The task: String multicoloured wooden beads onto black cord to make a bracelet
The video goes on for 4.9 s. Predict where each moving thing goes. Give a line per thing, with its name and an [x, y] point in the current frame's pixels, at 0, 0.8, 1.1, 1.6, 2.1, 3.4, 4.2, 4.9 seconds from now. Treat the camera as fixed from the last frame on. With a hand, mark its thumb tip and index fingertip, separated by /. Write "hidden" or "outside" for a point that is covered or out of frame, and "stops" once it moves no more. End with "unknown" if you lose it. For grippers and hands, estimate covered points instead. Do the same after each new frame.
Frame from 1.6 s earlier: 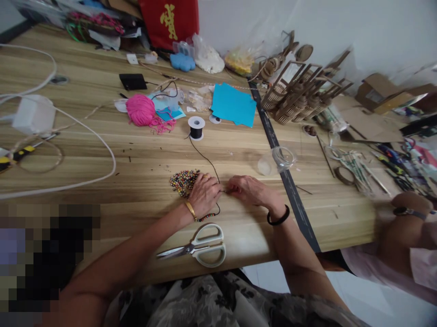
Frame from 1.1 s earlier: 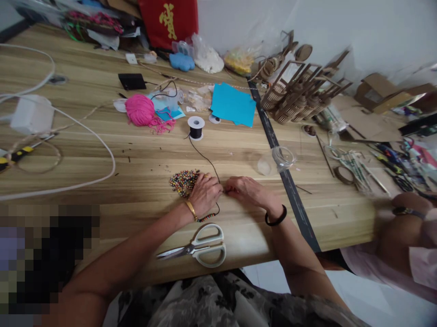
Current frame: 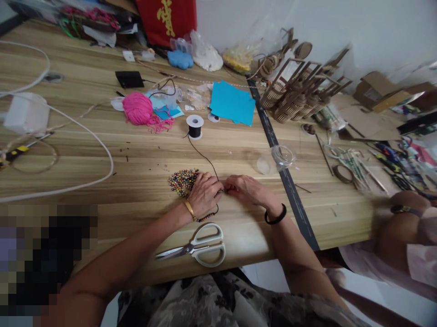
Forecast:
black cord strung with multicoloured beads: [208, 215] [209, 215] [220, 201] [225, 204] [206, 205] [195, 208] [198, 198] [192, 204]
left hand: [222, 192]/[221, 192] [226, 198]/[226, 198] [229, 203]/[229, 203] [229, 207]/[232, 208] [215, 215]/[214, 218] [136, 223]/[139, 226] [165, 206]/[162, 208] [150, 213]/[150, 218]
right hand: [229, 191]/[227, 191] [230, 196]/[231, 198] [233, 199]/[234, 202] [238, 206]/[238, 207] [224, 198]/[219, 197] [240, 188]/[237, 188] [235, 186]/[233, 187] [218, 206]/[215, 209]

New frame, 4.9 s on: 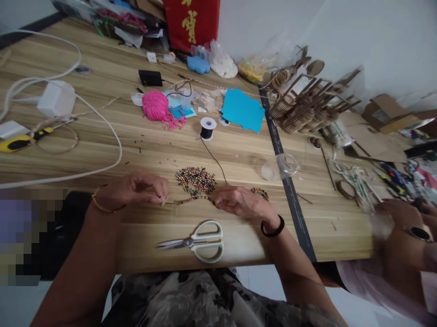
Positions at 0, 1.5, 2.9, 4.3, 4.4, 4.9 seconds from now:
left hand: [162, 200]/[160, 204] [174, 193]/[168, 197] [163, 176]/[161, 179] [168, 189]/[164, 191] [169, 189]/[165, 191] [203, 182]/[204, 177]
right hand: [222, 204]/[219, 206] [232, 194]/[231, 198] [228, 200]/[225, 204] [232, 197]/[230, 200] [230, 197]/[229, 201] [217, 194]/[215, 199]

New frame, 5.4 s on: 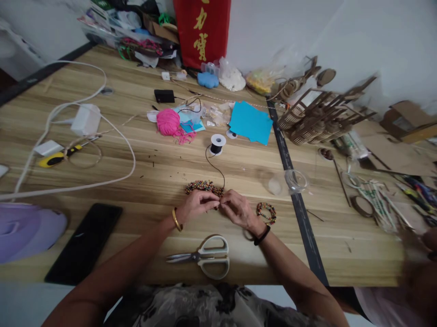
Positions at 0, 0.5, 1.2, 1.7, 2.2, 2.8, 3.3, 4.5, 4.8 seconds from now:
black cord strung with multicoloured beads: [214, 207] [212, 213] [211, 207] [211, 207] [210, 207] [206, 216] [201, 219] stops
left hand: [219, 204]/[220, 204] [220, 212]/[218, 213] [218, 211]/[218, 211] [217, 210]/[218, 212] [216, 212]/[215, 214] [218, 212]/[216, 215] [199, 202]/[203, 201] [188, 210]/[187, 209] [188, 212]/[187, 212]
right hand: [222, 206]/[221, 208] [223, 210]/[220, 210] [227, 208]/[225, 210] [229, 207]/[228, 210] [217, 215]/[216, 215] [221, 213]/[218, 216] [226, 217]/[226, 221] stops

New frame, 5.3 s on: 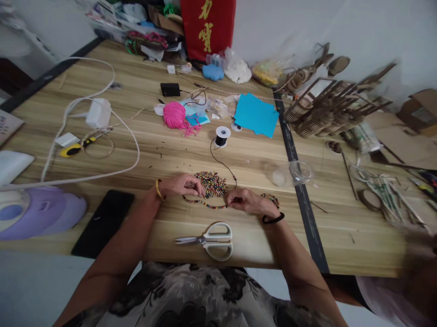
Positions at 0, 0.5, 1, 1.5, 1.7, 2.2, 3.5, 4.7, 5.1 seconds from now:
black cord strung with multicoloured beads: [205, 204] [213, 201] [215, 207] [211, 205] [210, 205] [213, 204] [210, 204] stops
left hand: [200, 197]/[200, 196] [199, 189]/[197, 188] [206, 194]/[204, 193] [199, 190]/[198, 188] [198, 189]/[196, 187] [196, 188]/[195, 187] [188, 187]/[187, 187] [189, 192]/[187, 192] [189, 191]/[186, 190]
right hand: [231, 206]/[230, 208] [235, 205]/[234, 207] [235, 209]/[235, 211] [236, 211]/[235, 213] [237, 210]/[235, 211] [244, 202]/[244, 201] unknown

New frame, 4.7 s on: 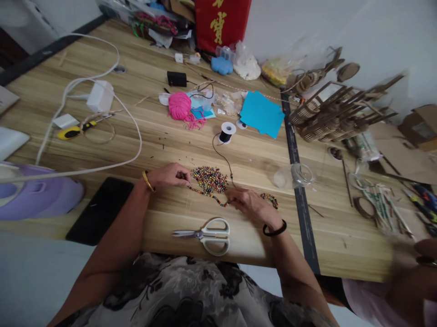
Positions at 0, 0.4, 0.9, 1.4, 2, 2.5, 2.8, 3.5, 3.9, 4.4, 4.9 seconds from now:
black cord strung with multicoloured beads: [210, 195] [210, 198] [206, 204] [203, 210] [200, 215] [200, 213] [200, 213] stops
left hand: [190, 186]/[188, 186] [190, 184]/[187, 184] [190, 190]/[188, 190] [212, 194]/[209, 192] [207, 198]/[209, 201] [211, 195]/[212, 196] [213, 197]/[213, 196] [215, 201]/[221, 188] [215, 202]/[221, 190] [217, 200]/[218, 192] [218, 197]/[214, 198]
right hand: [234, 200]/[233, 205] [232, 203]/[232, 209] [231, 208]/[229, 211] [223, 202]/[223, 206] [213, 201]/[213, 203] [215, 199]/[214, 198] [217, 199]/[216, 194] [217, 199]/[211, 198] [216, 201]/[212, 201] [218, 199]/[216, 199] [221, 196]/[218, 197]

